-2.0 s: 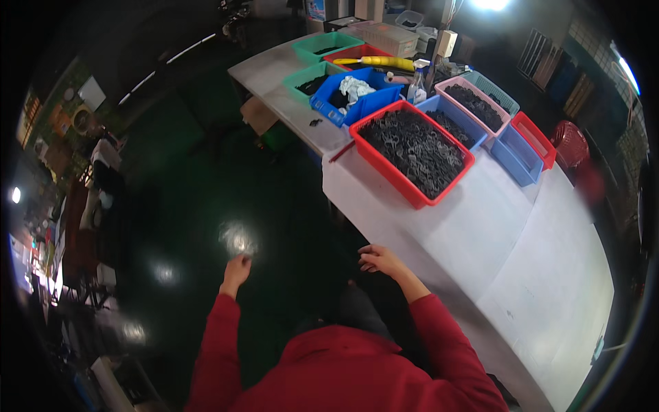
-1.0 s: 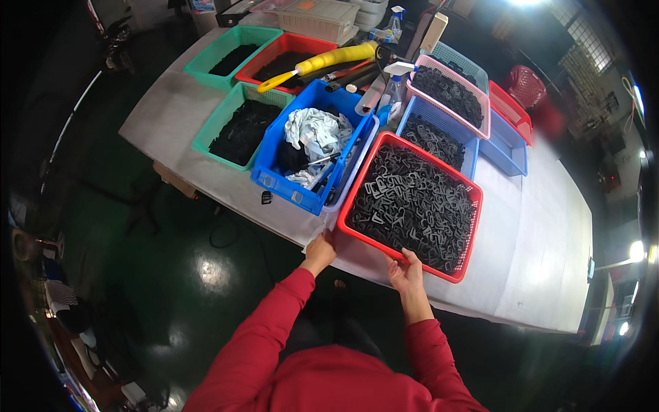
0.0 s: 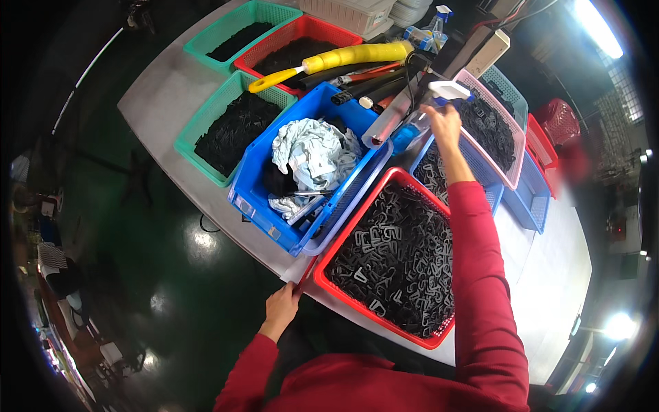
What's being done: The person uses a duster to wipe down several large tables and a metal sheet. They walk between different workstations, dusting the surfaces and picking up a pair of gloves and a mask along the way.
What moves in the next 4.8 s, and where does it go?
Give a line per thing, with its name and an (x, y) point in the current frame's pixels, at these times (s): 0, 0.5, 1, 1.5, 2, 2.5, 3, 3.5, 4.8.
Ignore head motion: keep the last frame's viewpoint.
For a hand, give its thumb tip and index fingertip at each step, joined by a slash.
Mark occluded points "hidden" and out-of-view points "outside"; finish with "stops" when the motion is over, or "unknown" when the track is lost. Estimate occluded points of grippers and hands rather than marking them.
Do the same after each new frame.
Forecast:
multicolored feather duster with red handle: (308, 274) (264, 317) (172, 328) (255, 340) outside (502, 362) (516, 300) (481, 298) (512, 242)
nearly empty blue plastic basket: (528, 194) (528, 194) (528, 194) (528, 194) (528, 194) (528, 194) (528, 194) (528, 194) (561, 192)
left hand: (300, 293)/(295, 288) (235, 391)/(234, 391) (222, 409)/(224, 409) (219, 364)/(224, 371) outside (380, 398)/(380, 392) (374, 355)/(375, 347) (399, 349)/(398, 343) (547, 207)/(544, 204)
right hand: (425, 108)/(438, 106) (423, 111)/(434, 109) (440, 166)/(449, 150) (305, 378)/(305, 367) outside/(381, 411) (476, 375)/(477, 374) (512, 336)/(514, 331) (498, 322)/(497, 315) (516, 265)/(515, 260)

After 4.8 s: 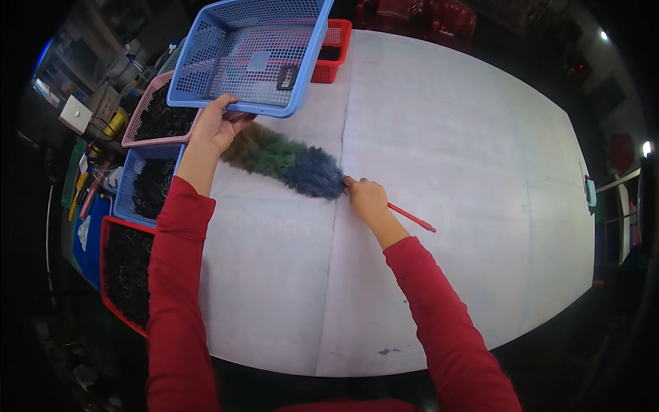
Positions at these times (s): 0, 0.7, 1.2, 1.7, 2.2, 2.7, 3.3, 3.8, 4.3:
multicolored feather duster with red handle: (299, 168) (363, 255) (404, 310) (515, 270) (511, 273) (499, 276) (345, 345) (550, 352) (531, 252)
nearly empty blue plastic basket: (250, 57) (247, 148) (253, 158) stops
red basket with a thin layer of black parts: (332, 49) (332, 49) (332, 49) (291, 44) (295, 59) (272, 72) (285, 67) stops
left hand: (233, 97)/(236, 98) (256, 174)/(255, 176) (235, 204)/(244, 216) (303, 73)/(298, 61) (308, 85)/(300, 79) (291, 114)/(288, 95) (314, 395)/(317, 384) (439, 366)/(438, 359) (545, 310)/(542, 308)
right hand: (351, 188)/(347, 182) (503, 387)/(504, 390) (434, 374)/(432, 370) (494, 318)/(500, 313) (481, 317)/(484, 318) (471, 327)/(476, 321) (400, 366)/(393, 358) (533, 358)/(531, 355) (536, 277)/(533, 273)

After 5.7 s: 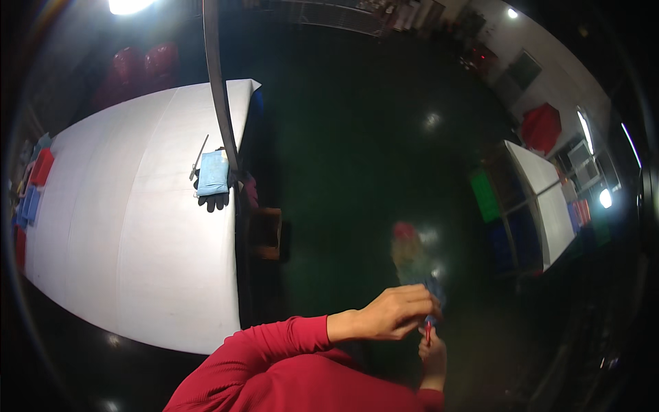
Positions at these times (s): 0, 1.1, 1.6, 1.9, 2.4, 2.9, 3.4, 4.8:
multicolored feather duster with red handle: (418, 276) hidden (286, 31) (197, 34) (108, 94) (159, 107) (65, 169) (105, 167)
bundle of light blue pouch, black gloves and metal tool: (213, 175) (213, 175) (213, 175) (213, 175) (213, 175) (213, 175) (213, 175) (217, 203)
left hand: (417, 317)/(437, 316) (278, 123)/(277, 129) (243, 83)/(241, 85) (207, 81)/(206, 83) (163, 112)/(161, 113) (154, 96)/(153, 100) (186, 77)/(186, 82) (226, 192)/(249, 192)
right hand: (436, 328)/(421, 331) (387, 133)/(390, 134) (290, 31)/(287, 33) (214, 38)/(210, 42) (129, 84)/(126, 85) (145, 107)/(149, 110) (82, 152)/(79, 156) (125, 126)/(122, 132)

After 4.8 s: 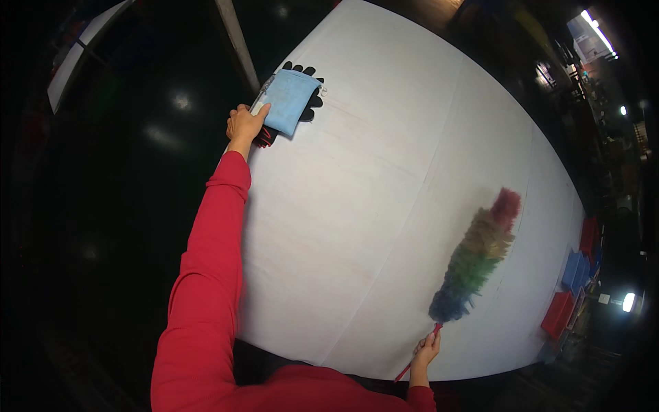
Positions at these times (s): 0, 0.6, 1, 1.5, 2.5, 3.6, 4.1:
multicolored feather duster with red handle: (468, 270) (484, 280) (504, 215) (292, 162) (241, 314) (452, 306) (457, 268)
bundle of light blue pouch, black gloves and metal tool: (288, 103) (290, 102) (285, 124) (169, 282) (121, 343) (131, 322) (122, 313)
left hand: (269, 106)/(245, 108) (279, 106)/(252, 103) (284, 132)/(273, 129) (173, 299)/(165, 283) (122, 353)/(128, 334) (114, 323)/(128, 297) (112, 321)/(127, 296)
right hand: (432, 333)/(436, 328) (437, 318)/(444, 314) (478, 230)/(483, 229) (332, 221)/(329, 211) (303, 321)/(285, 315) (428, 353)/(432, 346) (413, 301)/(417, 294)

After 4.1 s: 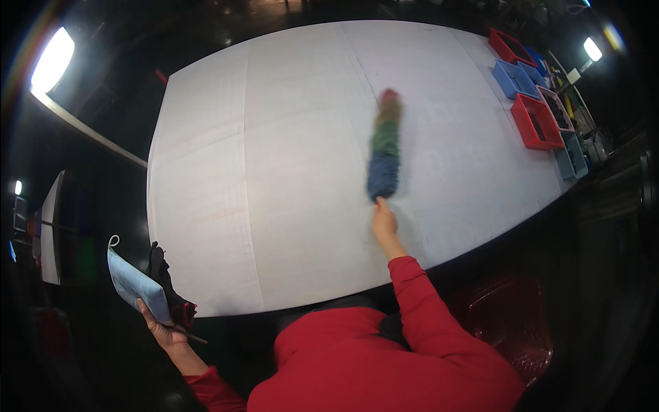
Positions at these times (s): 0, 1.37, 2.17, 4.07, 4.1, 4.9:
multicolored feather duster with red handle: (385, 154) (402, 87) (265, 46) (133, 362) (123, 352) (105, 327)
bundle of light blue pouch, black gloves and metal tool: (142, 285) (158, 279) (135, 228) (94, 240) (94, 240) hidden
left hand: (139, 303)/(150, 291) (160, 301)/(170, 298) (140, 251)/(139, 250) outside outside (182, 405)/(186, 403)
right hand: (375, 205)/(377, 198) (398, 121)/(403, 116) (288, 61)/(290, 61) (173, 354)/(164, 354) (157, 343)/(148, 342) (109, 324)/(111, 320)

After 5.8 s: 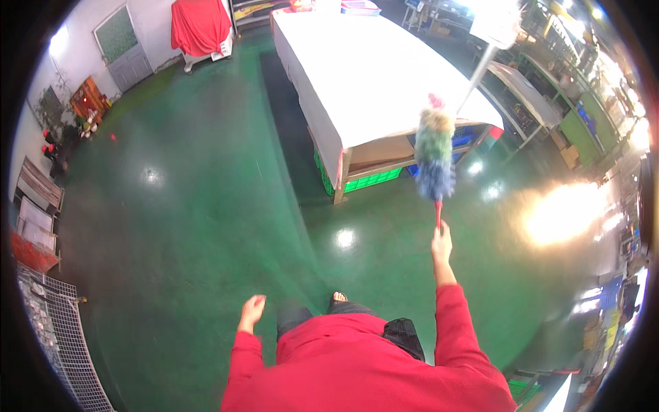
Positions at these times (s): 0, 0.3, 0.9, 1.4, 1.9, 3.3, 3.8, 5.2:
multicolored feather duster with red handle: (436, 160) (404, 130) (341, 93) (413, 166) (448, 161) (489, 147) (332, 78) (399, 134)
left hand: (262, 299)/(263, 298) (233, 332)/(232, 334) (292, 69)/(295, 70) (331, 86)/(334, 88) (372, 84)/(376, 80) (365, 83)/(370, 80) (385, 41)/(390, 39) (292, 50)/(295, 51)
right hand: (438, 228)/(442, 220) (401, 163)/(403, 157) (362, 144)/(365, 142) (350, 186)/(361, 189) (398, 169)/(408, 174) (469, 151)/(470, 155) (354, 97)/(351, 90) (355, 140)/(363, 145)

